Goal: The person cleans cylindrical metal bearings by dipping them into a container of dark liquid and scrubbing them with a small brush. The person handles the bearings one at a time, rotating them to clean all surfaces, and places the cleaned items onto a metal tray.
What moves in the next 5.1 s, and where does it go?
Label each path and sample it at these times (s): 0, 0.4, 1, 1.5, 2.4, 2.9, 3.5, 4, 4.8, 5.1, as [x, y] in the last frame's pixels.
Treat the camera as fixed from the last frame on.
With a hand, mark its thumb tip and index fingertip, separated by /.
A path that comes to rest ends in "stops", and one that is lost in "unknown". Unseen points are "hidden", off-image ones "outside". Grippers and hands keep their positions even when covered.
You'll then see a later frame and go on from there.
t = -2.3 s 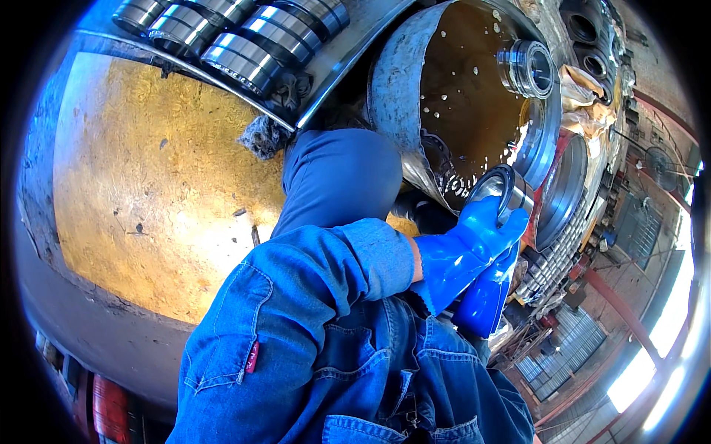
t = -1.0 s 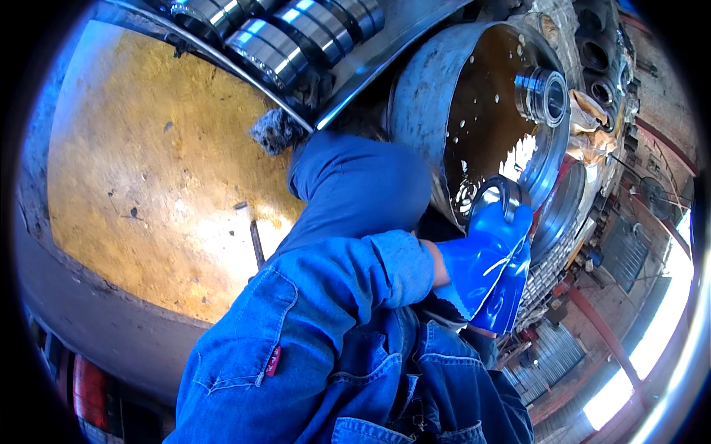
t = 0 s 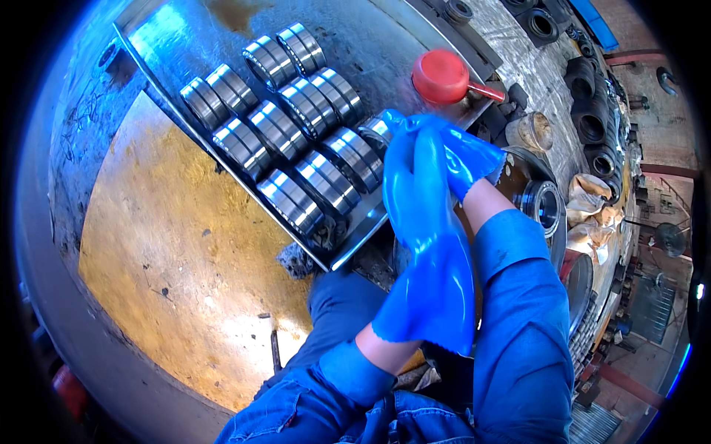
steel roller bearing: [378, 133] [384, 139] [393, 147] stops
steel roller bearing: [539, 208] [539, 208] [545, 209] [532, 194] [484, 281] [459, 272] stops
left hand: [406, 182]/[403, 179] [383, 215]/[385, 207] [497, 205]/[498, 205] [488, 238]/[488, 237] [504, 268]/[506, 255] [482, 288]/[467, 279] [461, 299]/[477, 272] [460, 287]/[453, 246] stops
right hand: [434, 94]/[427, 102] [419, 95]/[414, 103] [524, 212]/[535, 211] [511, 204]/[521, 199] [494, 275]/[475, 271] [430, 278]/[430, 264] [423, 288]/[420, 273] [436, 285]/[428, 264] [443, 289]/[435, 278] [442, 285]/[448, 269]

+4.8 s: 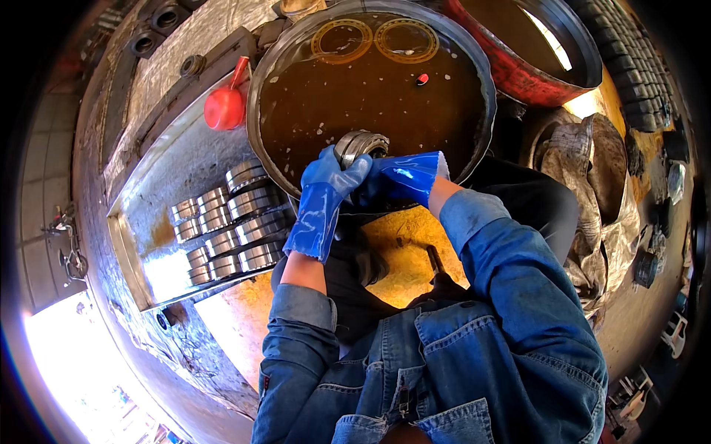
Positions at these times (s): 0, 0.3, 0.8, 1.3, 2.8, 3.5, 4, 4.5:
steel roller bearing: [360, 154] [364, 154] [364, 154] [363, 154] [372, 149] [379, 143] stops
left hand: [368, 159]/[337, 151] [369, 159]/[339, 150] [369, 159]/[340, 152] [369, 158]/[339, 150] [379, 167]/[376, 159] [385, 165]/[383, 166] [388, 149]/[382, 152] [386, 146]/[380, 144]
right hand: [365, 180]/[360, 178] [362, 178]/[351, 166] [348, 176]/[340, 166] [354, 177]/[343, 161] unknown

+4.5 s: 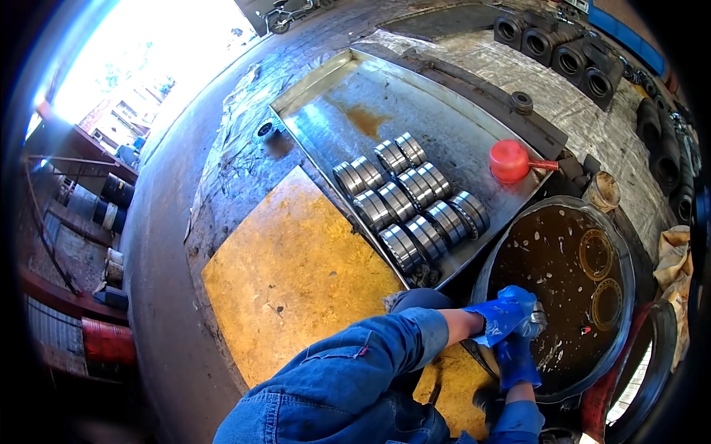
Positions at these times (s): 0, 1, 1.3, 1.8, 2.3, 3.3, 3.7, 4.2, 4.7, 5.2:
steel roller bearing: [532, 319] [531, 318] [535, 318] [534, 318] [532, 316] [515, 313] [520, 307] [512, 299] [520, 314] [514, 304]
left hand: [528, 324]/[527, 318] [525, 324]/[524, 322] [523, 329]/[521, 327] [533, 323]/[528, 321] [532, 318]/[528, 311] [533, 321]/[522, 293] [518, 325]/[513, 290] [515, 319]/[513, 291] [523, 322]/[527, 311] [514, 311]/[515, 298]

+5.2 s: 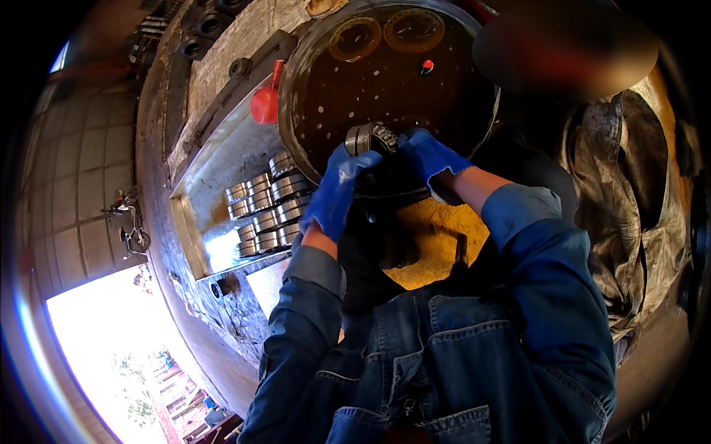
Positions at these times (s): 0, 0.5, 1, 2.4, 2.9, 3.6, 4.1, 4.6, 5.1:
left hand: [371, 152]/[366, 144] [364, 157]/[339, 132] [369, 152]/[340, 136] [358, 154]/[336, 136] [357, 158]/[337, 139] [361, 154]/[340, 137] [364, 155]/[342, 138] [359, 157]/[339, 137] [356, 156]/[337, 139]
right hand: [397, 150]/[394, 150] [412, 150]/[420, 150] [369, 142]/[390, 127] [361, 143]/[380, 127] [370, 169]/[404, 151] [358, 135]/[369, 131] [361, 139]/[369, 134] [375, 169]/[412, 139] [366, 157]/[390, 129]

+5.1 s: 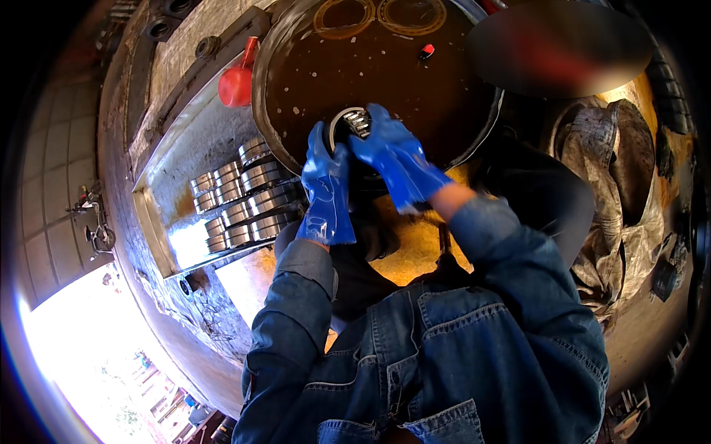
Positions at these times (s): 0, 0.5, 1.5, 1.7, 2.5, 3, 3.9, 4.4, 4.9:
steel roller bearing: [352, 130] [357, 132] [351, 141] [353, 143] [356, 141] [356, 140] [353, 141] [354, 142] [368, 139]
small brush with red-tipped handle: [427, 52] [427, 52] [427, 52] [427, 52] [407, 83] [408, 111] [432, 126] [407, 105] [415, 89]
left hand: [341, 143]/[318, 123] [340, 144]/[320, 124] [336, 146]/[320, 121] [336, 146]/[317, 123] [340, 141]/[319, 120] [338, 141]/[317, 120] [335, 142]/[315, 121] [335, 144]/[314, 122] [357, 140]/[353, 101]
right hand: [353, 145]/[378, 114] [354, 146]/[384, 128] [372, 126]/[396, 123] [405, 75]/[427, 79] [404, 71]/[404, 75] [390, 106]/[386, 116] [419, 137]/[417, 131] [390, 114]/[385, 107] [405, 89]/[408, 94]

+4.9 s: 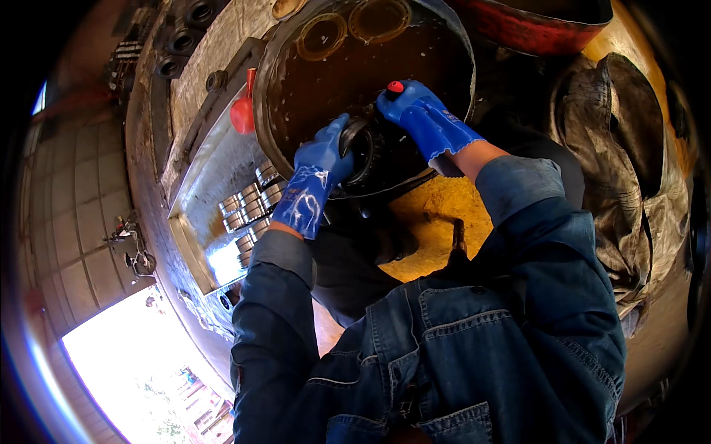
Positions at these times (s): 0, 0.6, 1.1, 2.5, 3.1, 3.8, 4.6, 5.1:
steel roller bearing: [360, 150] [349, 155] [347, 156] [343, 154] [352, 142] [352, 141] [354, 153] [362, 149]
small brush with red-tipped handle: [391, 95] [396, 91] [367, 99] [395, 92] [367, 80] stops
left hand: [349, 153]/[341, 117] [341, 154]/[333, 160] [338, 158]/[325, 145] [333, 150]/[328, 154] [353, 161]/[319, 149] [351, 158]/[324, 152] [358, 154]/[329, 147] [358, 150]/[330, 145]
right hand: [382, 97]/[389, 100] [390, 98]/[399, 95] [362, 100]/[365, 107] [392, 99]/[400, 98] [363, 144]/[380, 124] [354, 146]/[369, 124] [344, 140]/[348, 132] [353, 133]/[351, 130]

